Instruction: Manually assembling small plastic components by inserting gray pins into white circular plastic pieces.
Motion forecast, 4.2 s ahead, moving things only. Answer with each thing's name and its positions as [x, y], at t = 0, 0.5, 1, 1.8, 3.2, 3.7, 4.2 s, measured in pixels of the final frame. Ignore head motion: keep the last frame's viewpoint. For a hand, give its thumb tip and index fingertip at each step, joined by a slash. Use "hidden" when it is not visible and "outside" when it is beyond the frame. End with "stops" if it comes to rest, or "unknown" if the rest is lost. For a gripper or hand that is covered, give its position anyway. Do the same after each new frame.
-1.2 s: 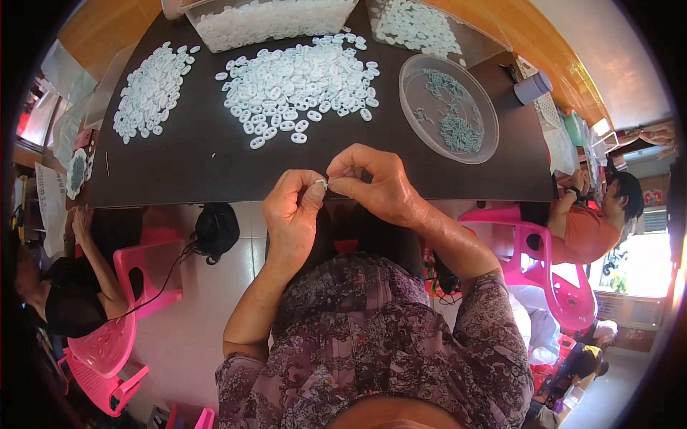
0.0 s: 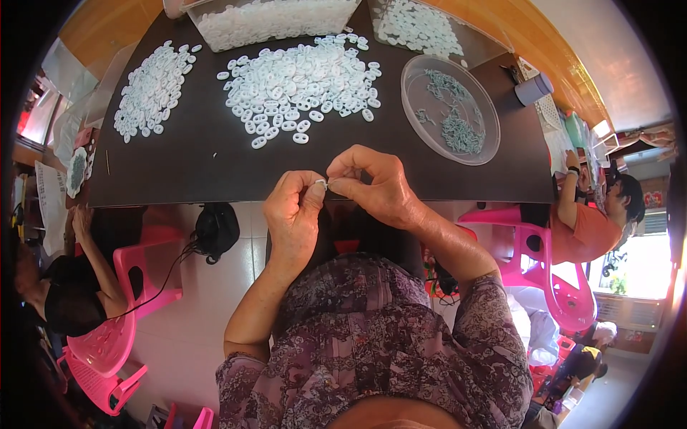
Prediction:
white oval plastic piece: [321, 183] [322, 183] [314, 177] [310, 173] [320, 175] [317, 177] hidden
small gray pin: [327, 183] [323, 181] [319, 178] [318, 171] [325, 169] [322, 172] hidden
white oval plastic piece: [367, 115] [367, 115] [367, 115] [367, 115] [334, 160] [326, 163] [322, 164]
left hand: [322, 183]/[320, 186] [321, 185]/[319, 185] [315, 177]/[318, 177] [310, 172]/[312, 170] [320, 174]/[319, 167] [317, 174]/[318, 171] unknown
right hand: [336, 184]/[336, 175] [330, 184]/[331, 174] [328, 177]/[327, 171] [356, 142]/[357, 140] [344, 159]/[336, 152] [335, 160]/[330, 154] [331, 163]/[326, 156]

